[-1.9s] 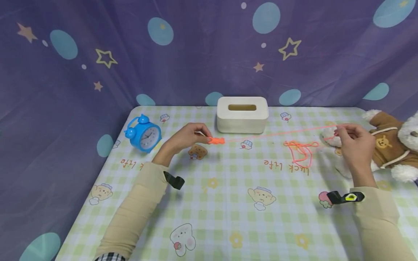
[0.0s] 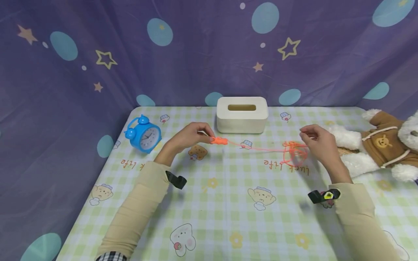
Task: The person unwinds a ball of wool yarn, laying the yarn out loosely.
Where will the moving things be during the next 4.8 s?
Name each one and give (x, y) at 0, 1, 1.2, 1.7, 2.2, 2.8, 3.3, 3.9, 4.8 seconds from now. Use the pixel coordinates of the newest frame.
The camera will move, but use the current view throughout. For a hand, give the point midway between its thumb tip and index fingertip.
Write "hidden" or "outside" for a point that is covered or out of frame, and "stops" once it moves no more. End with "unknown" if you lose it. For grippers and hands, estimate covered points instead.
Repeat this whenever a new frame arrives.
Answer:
right hand: (295, 131) (227, 144) (228, 143) (253, 132) (271, 129) (285, 127) (304, 121) (327, 119) (339, 119)

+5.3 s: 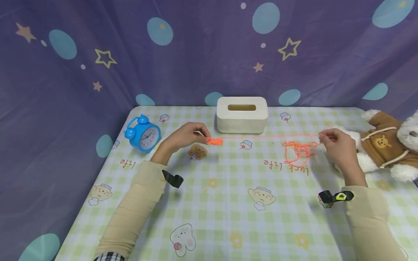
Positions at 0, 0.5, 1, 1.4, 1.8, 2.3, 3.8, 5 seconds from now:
right hand: (316, 133) (303, 137) (269, 135) (240, 140) (226, 145) (235, 142) (287, 128) (328, 123)

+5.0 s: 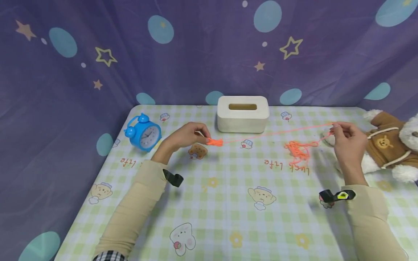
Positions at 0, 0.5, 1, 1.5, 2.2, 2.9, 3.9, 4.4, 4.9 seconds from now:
right hand: (329, 123) (334, 123) (330, 126) (311, 136) (260, 137) (230, 146) (250, 143) (268, 135) (286, 129)

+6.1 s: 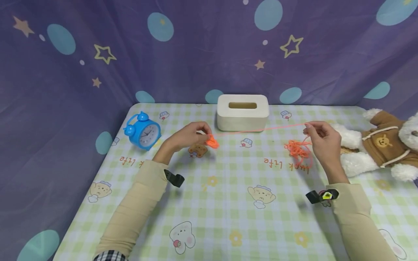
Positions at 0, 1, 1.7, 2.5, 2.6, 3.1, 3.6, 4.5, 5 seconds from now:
right hand: (302, 124) (318, 123) (319, 132) (288, 131) (279, 131) (234, 143) (237, 141) (260, 127) (273, 124)

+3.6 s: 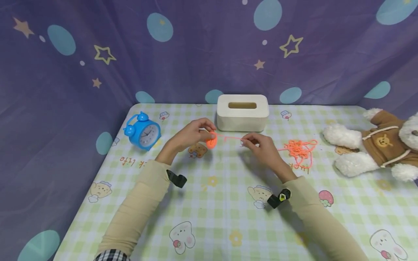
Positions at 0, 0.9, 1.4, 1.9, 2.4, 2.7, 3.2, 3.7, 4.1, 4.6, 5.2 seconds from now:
orange wool yarn ball: (212, 141) (212, 138) (214, 134) (212, 135) (212, 134) (212, 134) (212, 131) (212, 129) (214, 129) (216, 129) (220, 129)
right hand: (237, 141) (260, 127) (273, 124) (285, 123) (302, 122) (308, 123) (319, 123) (321, 128) (300, 140) (282, 136) (235, 135)

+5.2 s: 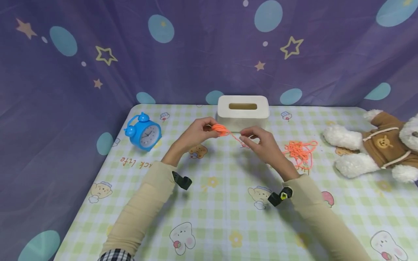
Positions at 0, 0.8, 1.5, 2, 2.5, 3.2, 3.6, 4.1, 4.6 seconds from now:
left hand: (216, 131) (216, 132) (215, 129) (214, 126) (212, 125) (210, 125) (210, 124) (214, 129) (215, 131)
right hand: (236, 136) (247, 129) (255, 129) (261, 130) (276, 128) (309, 127) (315, 130) (298, 139) (293, 138)

